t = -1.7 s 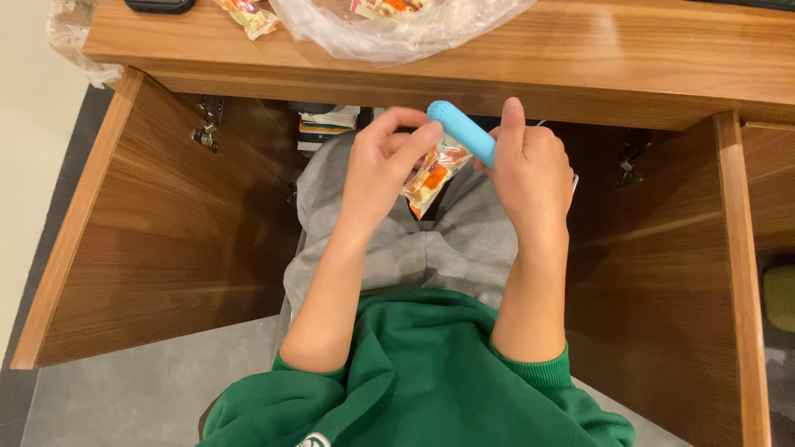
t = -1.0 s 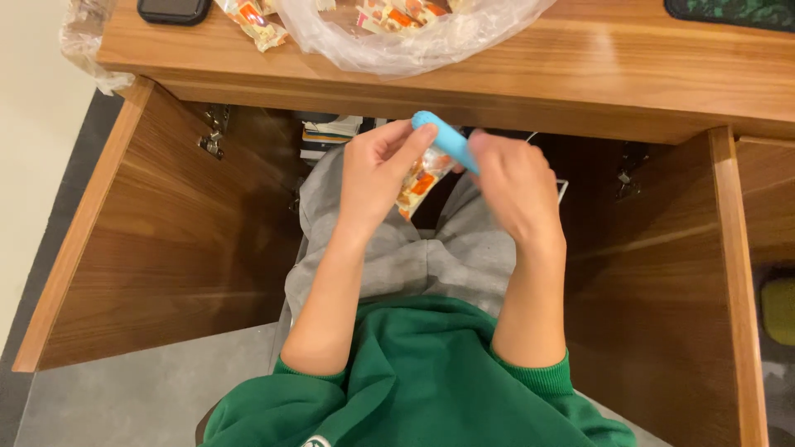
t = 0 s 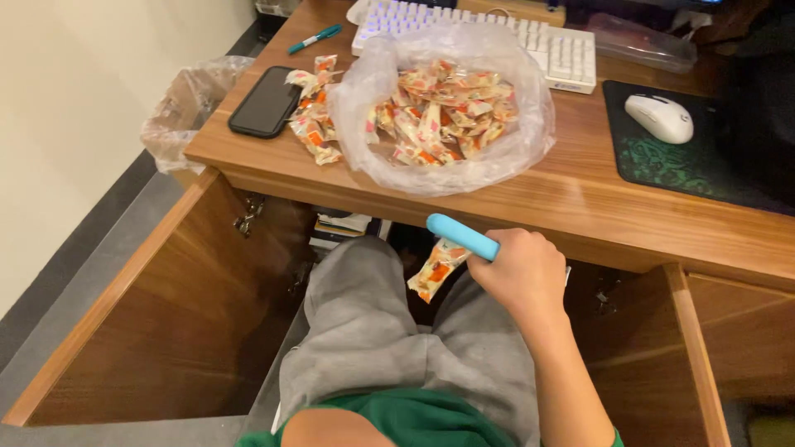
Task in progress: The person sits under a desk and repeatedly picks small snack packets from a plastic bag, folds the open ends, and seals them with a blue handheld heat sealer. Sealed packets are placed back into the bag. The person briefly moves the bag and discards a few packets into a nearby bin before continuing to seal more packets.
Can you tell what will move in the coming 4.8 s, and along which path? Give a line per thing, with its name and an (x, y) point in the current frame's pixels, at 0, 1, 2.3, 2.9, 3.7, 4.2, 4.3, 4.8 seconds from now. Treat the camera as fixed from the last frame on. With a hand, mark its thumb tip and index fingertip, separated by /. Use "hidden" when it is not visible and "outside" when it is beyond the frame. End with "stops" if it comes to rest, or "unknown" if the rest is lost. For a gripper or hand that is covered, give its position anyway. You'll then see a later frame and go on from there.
blue handheld heat sealer: (472, 240) (483, 232) (489, 218) (479, 225) (549, 248) (547, 248) (546, 249) (531, 253)
small orange and white snack packet: (437, 269) (445, 239) (450, 243) (448, 250) (399, 214) hidden hidden hidden
left hand: (437, 375)/(488, 276) (405, 215)/(393, 218) (459, 263)/(453, 230) (454, 265)/(448, 247) (405, 208)/(399, 168) (399, 109)/(391, 104) (422, 139)/(401, 139) (424, 133)/(420, 127)
right hand: (468, 261)/(482, 262) (482, 250)/(497, 254) (493, 238)/(500, 243) (482, 244)/(496, 253) (511, 246)/(512, 248) (514, 250)/(513, 252) (512, 252)/(512, 253) (500, 254)/(499, 255)

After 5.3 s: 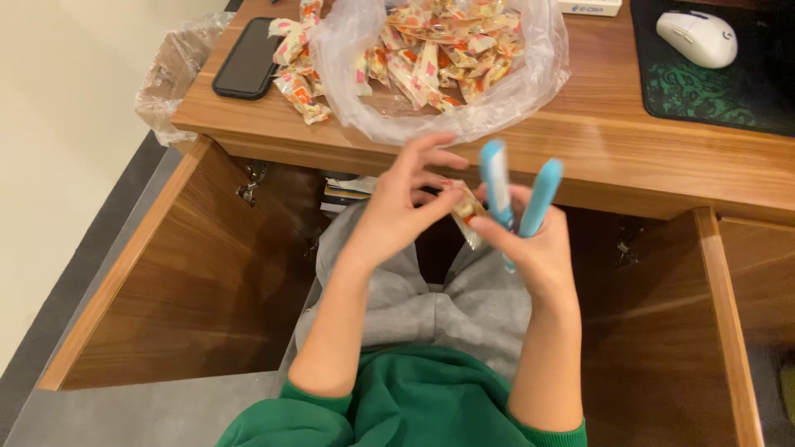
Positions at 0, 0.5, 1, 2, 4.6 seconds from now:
blue handheld heat sealer: (518, 209) (535, 195) (546, 165) (727, 209) hidden
small orange and white snack packet: (467, 214) (488, 189) (498, 163) (680, 191) hidden
black smartphone: (250, 57) (250, 57) (249, 67) (646, 22) hidden
left hand: (460, 192)/(450, 133) (297, 104)/(286, 79) (264, 107)/(215, 75) (649, 93)/(601, 41) (200, 85)/(120, 64)
right hand: (468, 221)/(486, 190) (489, 202)/(500, 188) (503, 172)/(514, 159) (689, 202)/(707, 171) unknown

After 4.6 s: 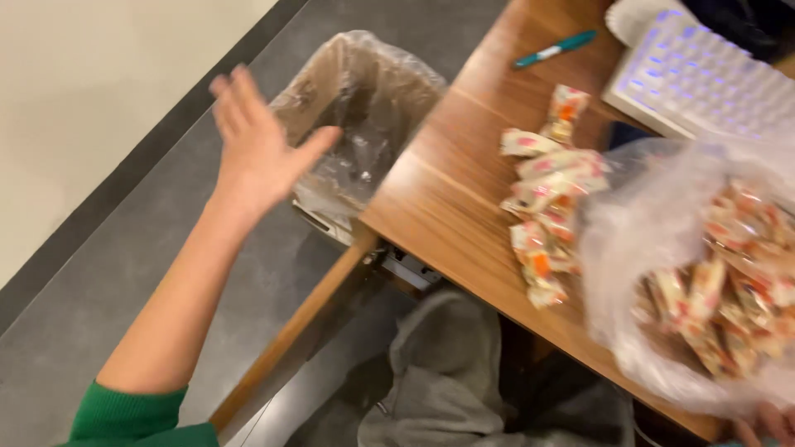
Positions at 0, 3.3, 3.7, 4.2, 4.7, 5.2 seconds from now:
small orange and white snack packet: hidden hidden (761, 401) outside outside outside
left hand: (340, 139)/(253, 78) (499, 139)/(505, 114) (518, 159)/(499, 172) outside outside outside

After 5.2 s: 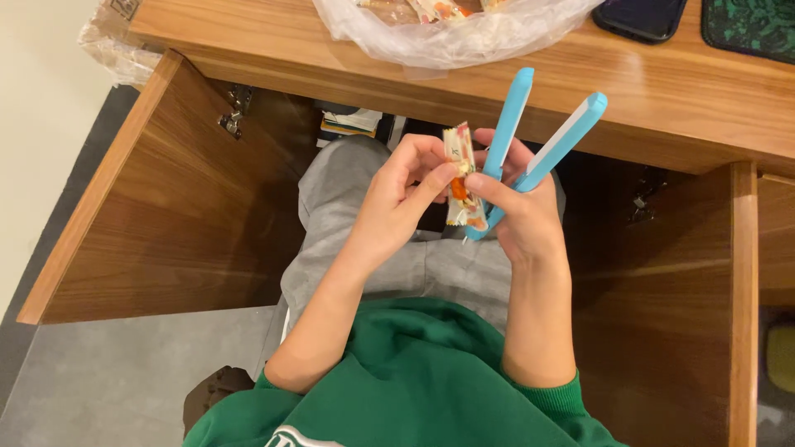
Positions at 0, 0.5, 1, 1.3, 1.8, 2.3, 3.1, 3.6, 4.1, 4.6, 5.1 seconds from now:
blue handheld heat sealer: (528, 155) (531, 155) (542, 150) (529, 154) (523, 154) (541, 150) (544, 150) (548, 149) (539, 153) (545, 151) (513, 162)
small orange and white snack packet: (462, 178) (452, 166) (456, 169) (454, 162) (447, 165) (459, 172) (461, 188) (465, 191) (454, 185) (461, 184) (451, 183)
left hand: (454, 165)/(452, 156) (450, 158)/(450, 145) (454, 166)/(454, 147) (452, 159)/(450, 137) (448, 156)/(425, 118) (455, 157)/(455, 153) (461, 158)/(454, 162) (467, 159)/(465, 138) (456, 156)/(456, 160) (468, 159)/(464, 148) (456, 157)/(450, 150)
right hand: (462, 183)/(477, 136) (461, 169)/(490, 136) (472, 163)/(501, 130) (459, 170)/(486, 133) (458, 171)/(487, 134) (473, 160)/(507, 132) (475, 162)/(502, 140) (475, 164)/(505, 140) (471, 164)/(496, 144) (475, 162)/(504, 140) (454, 185)/(480, 143)

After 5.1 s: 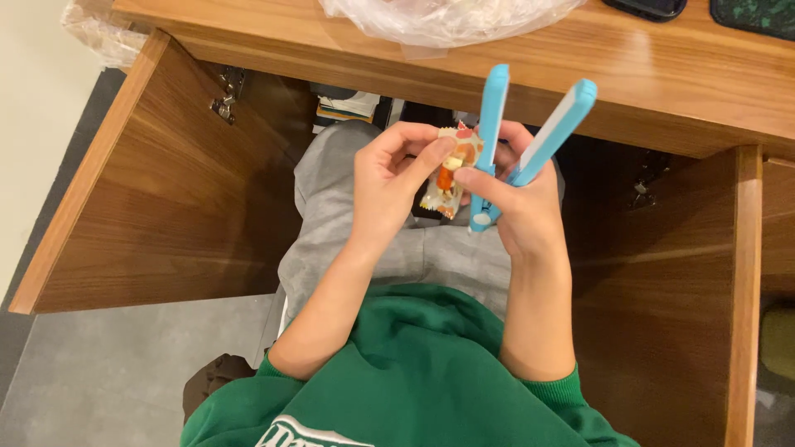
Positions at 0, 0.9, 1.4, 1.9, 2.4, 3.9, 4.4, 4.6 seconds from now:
blue handheld heat sealer: (514, 149) (518, 155) (506, 150) (504, 165) (543, 152) (537, 137) (472, 149) (473, 152)
small orange and white snack packet: (450, 171) (418, 170) (431, 163) (408, 143) (406, 149) (444, 176) (439, 195) (440, 197)
left hand: (455, 145)/(449, 137) (417, 144)/(427, 143) (415, 129)/(431, 124) (388, 112)/(397, 98) (412, 121)/(447, 103) (454, 147)/(454, 151) (456, 165)/(456, 169) (456, 168)/(458, 171)
right hand: (453, 174)/(480, 129) (447, 185)/(479, 144) (434, 182)/(474, 140) (431, 179)/(466, 147) (466, 167)/(489, 140) (523, 131)/(509, 124) (516, 126)/(483, 188) (514, 131)/(485, 192)

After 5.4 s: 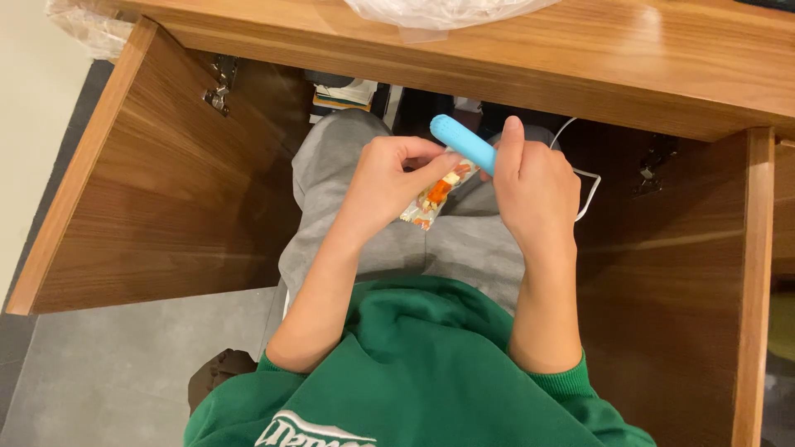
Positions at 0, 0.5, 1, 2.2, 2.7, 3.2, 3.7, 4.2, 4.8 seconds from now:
blue handheld heat sealer: (471, 145) (456, 155) (454, 159) (462, 133) (479, 86) (478, 96) (476, 100) (598, 56) (595, 76)
small orange and white snack packet: (437, 191) (425, 199) (424, 204) (421, 183) (447, 138) (444, 143) (445, 150) (418, 148) outside
left hand: (458, 161)/(458, 161) (454, 150)/(447, 169) (452, 149)/(427, 177) (451, 147)/(436, 154) (455, 157)/(456, 126) (451, 165)/(452, 125) (456, 168)/(451, 129) (437, 166)/(438, 95) outside
right hand: (518, 121)/(489, 183) (497, 129)/(471, 186) (488, 133)/(468, 173) (465, 157)/(479, 155) (497, 119)/(509, 132) (497, 127)/(504, 137) (490, 129)/(507, 134) (524, 74)/(528, 88) (537, 73)/(543, 86)

